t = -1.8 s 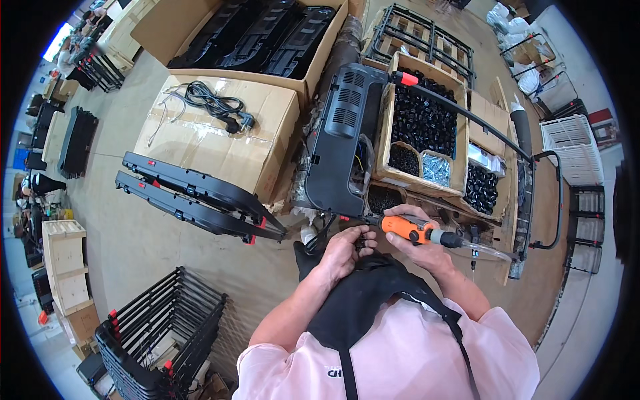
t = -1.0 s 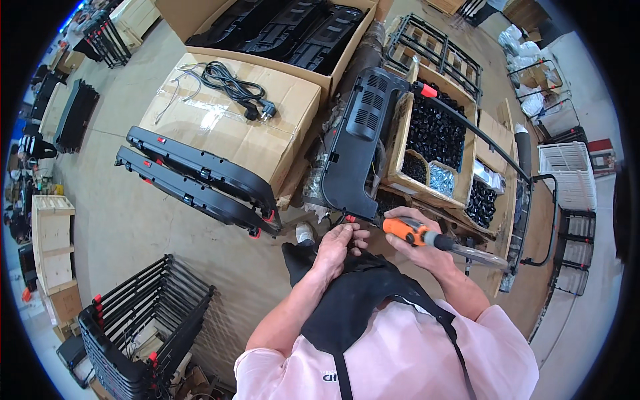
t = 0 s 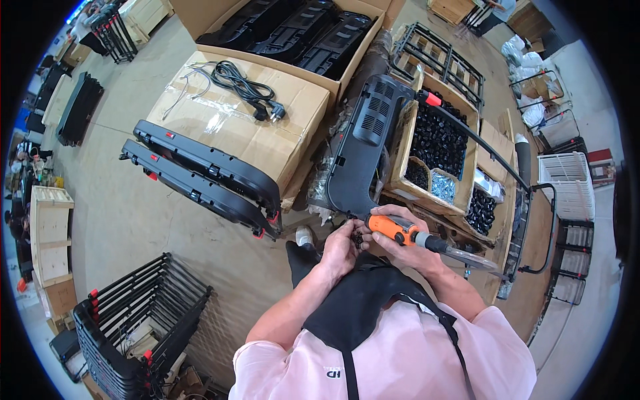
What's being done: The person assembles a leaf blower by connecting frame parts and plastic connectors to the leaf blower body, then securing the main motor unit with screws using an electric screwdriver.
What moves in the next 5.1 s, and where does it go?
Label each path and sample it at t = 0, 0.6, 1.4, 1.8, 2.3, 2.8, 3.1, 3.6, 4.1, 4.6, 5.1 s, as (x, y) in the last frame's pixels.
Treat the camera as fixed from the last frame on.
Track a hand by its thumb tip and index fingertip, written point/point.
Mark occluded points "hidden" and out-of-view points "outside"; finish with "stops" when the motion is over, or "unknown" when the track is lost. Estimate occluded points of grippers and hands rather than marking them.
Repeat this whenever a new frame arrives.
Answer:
orange powered screwdriver: (398, 231) (380, 225) (405, 213) (393, 192) (367, 173) (365, 175) (375, 177) (427, 170) (452, 151) (467, 118) (450, 82)
handful of small black screws: (357, 239) (349, 242) (349, 222) (353, 213) (346, 214) (348, 207) (348, 202) (349, 195) (379, 170) (409, 160) (403, 163)
left hand: (348, 219)/(361, 221) (344, 223)/(354, 224) (343, 198)/(351, 203) (344, 194)/(359, 197) (346, 197)/(359, 201) (344, 202)/(356, 206) (344, 202)/(354, 205) (351, 174)/(360, 176) (379, 149)/(385, 153) (406, 142)/(414, 145) (401, 147)/(409, 151)
right hand: (378, 239)/(380, 213) (364, 231)/(362, 211) (379, 222)/(383, 194) (369, 200)/(376, 172) (346, 180)/(350, 159) (345, 181)/(348, 164) (351, 184)/(357, 160) (402, 175)/(412, 148) (433, 154)/(437, 134) (450, 116)/(453, 101) (438, 84)/(441, 73)

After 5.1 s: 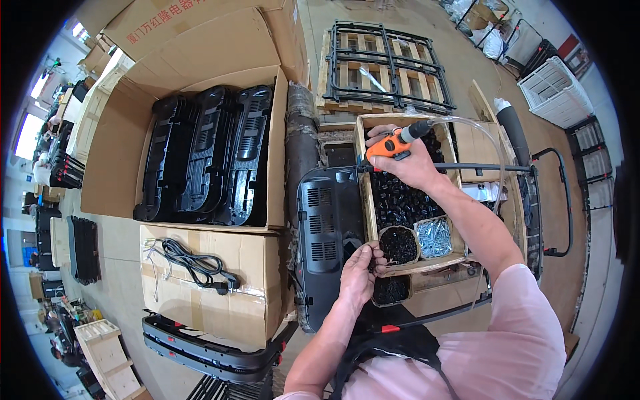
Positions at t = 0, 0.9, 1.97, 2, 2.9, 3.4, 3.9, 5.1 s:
orange powered screwdriver: (391, 146) (375, 145) (380, 154) (379, 153) (340, 140) (337, 141) (353, 173) (309, 175)
handful of small black screws: (373, 264) (366, 207) (356, 192) (357, 191) (367, 220) (354, 223) (331, 215) (365, 259)
left hand: (366, 247)/(376, 244) (355, 188)/(365, 188) (337, 178)/(347, 178) (340, 178)/(350, 178) (356, 202)/(368, 197) (342, 205)/(350, 201) (312, 200)/(322, 196) (356, 247)/(366, 242)
right hand: (375, 161)/(374, 138) (364, 164)/(363, 149) (362, 174)/(358, 145) (360, 172)/(357, 143) (331, 162)/(327, 146) (329, 164)/(325, 147) (337, 198)/(328, 166) (303, 198)/(297, 182)

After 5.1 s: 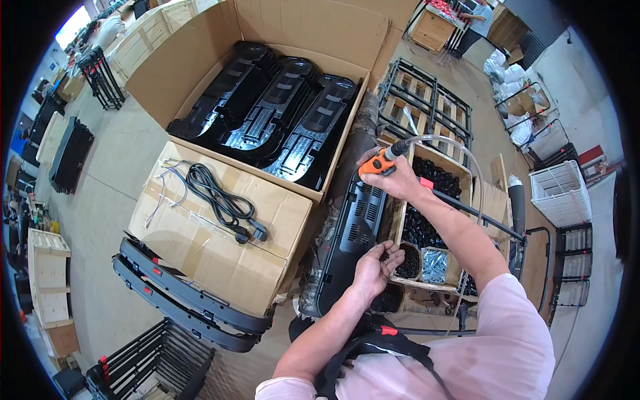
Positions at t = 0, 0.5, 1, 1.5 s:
orange powered screwdriver: (379, 163) (376, 164) (422, 174) (507, 301)
handful of small black screws: (385, 258) (375, 272) (364, 290) hidden
left hand: (381, 245)/(391, 243) (371, 259)/(381, 259) (363, 276)/(374, 276) (394, 289)/(395, 293)
right hand: (366, 180)/(365, 165) (363, 180)/(363, 166) (398, 188)/(404, 165) (494, 299)/(506, 281)

